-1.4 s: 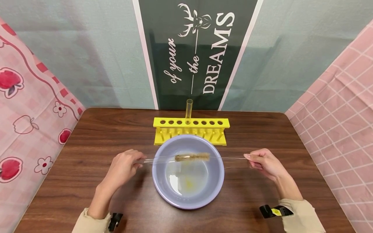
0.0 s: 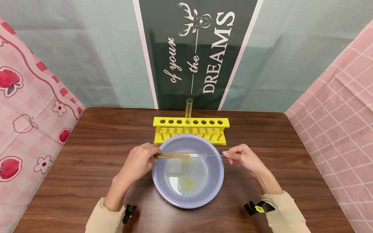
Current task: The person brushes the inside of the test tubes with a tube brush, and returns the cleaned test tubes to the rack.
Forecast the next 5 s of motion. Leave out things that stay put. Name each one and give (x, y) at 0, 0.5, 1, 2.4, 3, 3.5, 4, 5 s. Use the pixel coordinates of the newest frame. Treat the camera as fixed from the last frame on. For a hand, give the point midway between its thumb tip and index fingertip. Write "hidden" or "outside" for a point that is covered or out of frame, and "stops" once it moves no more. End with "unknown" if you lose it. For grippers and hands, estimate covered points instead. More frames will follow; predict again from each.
clear glass test tube: (176, 156) (186, 157) (186, 155) (183, 155) (182, 154) (182, 151) (181, 152) (180, 152)
wire-handled bristle tube brush: (195, 155) (188, 157) (188, 155) (188, 155) (187, 154) stops
right hand: (232, 160) (224, 160) (224, 158) (224, 157) (223, 156) (222, 153) (221, 156) (223, 154)

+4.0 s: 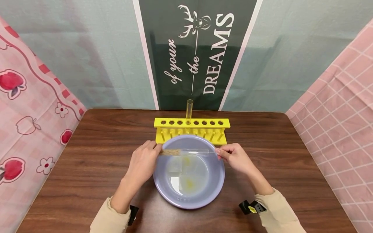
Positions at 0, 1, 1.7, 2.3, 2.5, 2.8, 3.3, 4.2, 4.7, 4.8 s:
clear glass test tube: (182, 152) (180, 153) (182, 153) (181, 152) (180, 152) (178, 153) (168, 155) (165, 158) stops
wire-handled bristle tube brush: (186, 152) (187, 152) (189, 152) (191, 152) (191, 152) (192, 152) (200, 153) (198, 156) stops
left hand: (160, 152) (160, 156) (162, 155) (159, 155) (158, 155) (157, 156) (149, 160) (147, 162) (151, 164) (152, 165)
right hand: (221, 156) (224, 154) (229, 155) (231, 154) (231, 154) (230, 154) (238, 155) (236, 158) stops

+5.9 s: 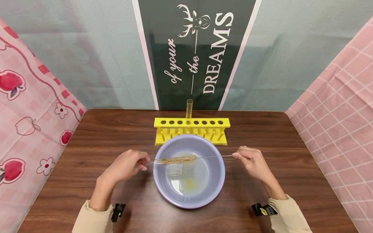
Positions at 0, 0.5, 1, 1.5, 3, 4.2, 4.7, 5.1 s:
clear glass test tube: (162, 162) (163, 160) (163, 160) (162, 160) (159, 162) (156, 164) (156, 163) (147, 161)
wire-handled bristle tube brush: (200, 158) (201, 157) (204, 157) (204, 157) (209, 158) (215, 159) (220, 157) (234, 153)
left hand: (149, 168) (148, 165) (148, 163) (147, 164) (141, 168) (141, 169) (140, 169) (131, 168)
right hand: (239, 159) (242, 159) (245, 160) (244, 158) (250, 161) (255, 161) (260, 159) (273, 157)

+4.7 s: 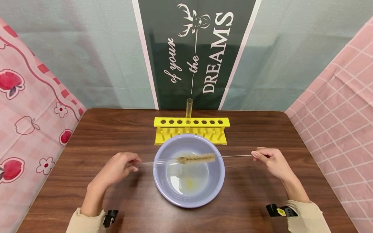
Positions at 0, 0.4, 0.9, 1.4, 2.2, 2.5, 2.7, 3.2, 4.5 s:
clear glass test tube: (156, 162) (147, 161) (155, 162) (156, 161) (157, 162) (157, 166) (158, 164) (158, 163) (161, 160)
wire-handled bristle tube brush: (220, 157) (234, 153) (229, 156) (225, 156) (223, 157) (223, 159) (223, 157) (222, 157) (213, 156)
left hand: (140, 169) (131, 168) (138, 168) (139, 168) (139, 169) (139, 170) (139, 169) (139, 169) (142, 164)
right hand: (259, 159) (273, 157) (269, 160) (264, 160) (261, 161) (261, 161) (262, 159) (261, 160) (250, 161)

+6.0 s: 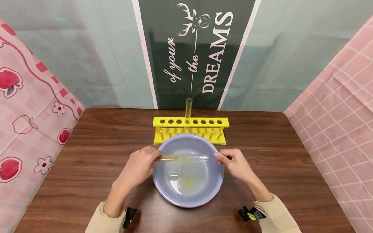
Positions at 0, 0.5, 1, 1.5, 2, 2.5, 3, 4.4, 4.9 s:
wire-handled bristle tube brush: (185, 158) (184, 157) (185, 156) (185, 157) (187, 157) (187, 157) (188, 156) (191, 155) (192, 154)
right hand: (222, 161) (219, 164) (221, 162) (221, 164) (224, 164) (223, 160) (227, 161) (233, 157) (230, 157)

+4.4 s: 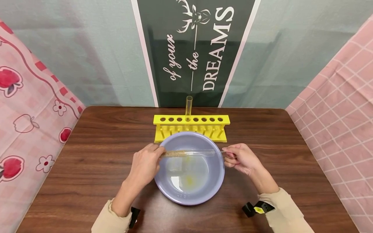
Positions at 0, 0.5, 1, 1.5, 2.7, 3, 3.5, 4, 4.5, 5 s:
clear glass test tube: (185, 153) (185, 153) (184, 154) (172, 154) (171, 155) (170, 155) (170, 156) (169, 156) (168, 158) (166, 157)
wire-handled bristle tube brush: (191, 153) (192, 152) (192, 154) hidden (205, 153) (205, 153) (208, 154) stops
left hand: (163, 157) (163, 156) (161, 157) (153, 158) (149, 160) (149, 159) (149, 159) (148, 160) stops

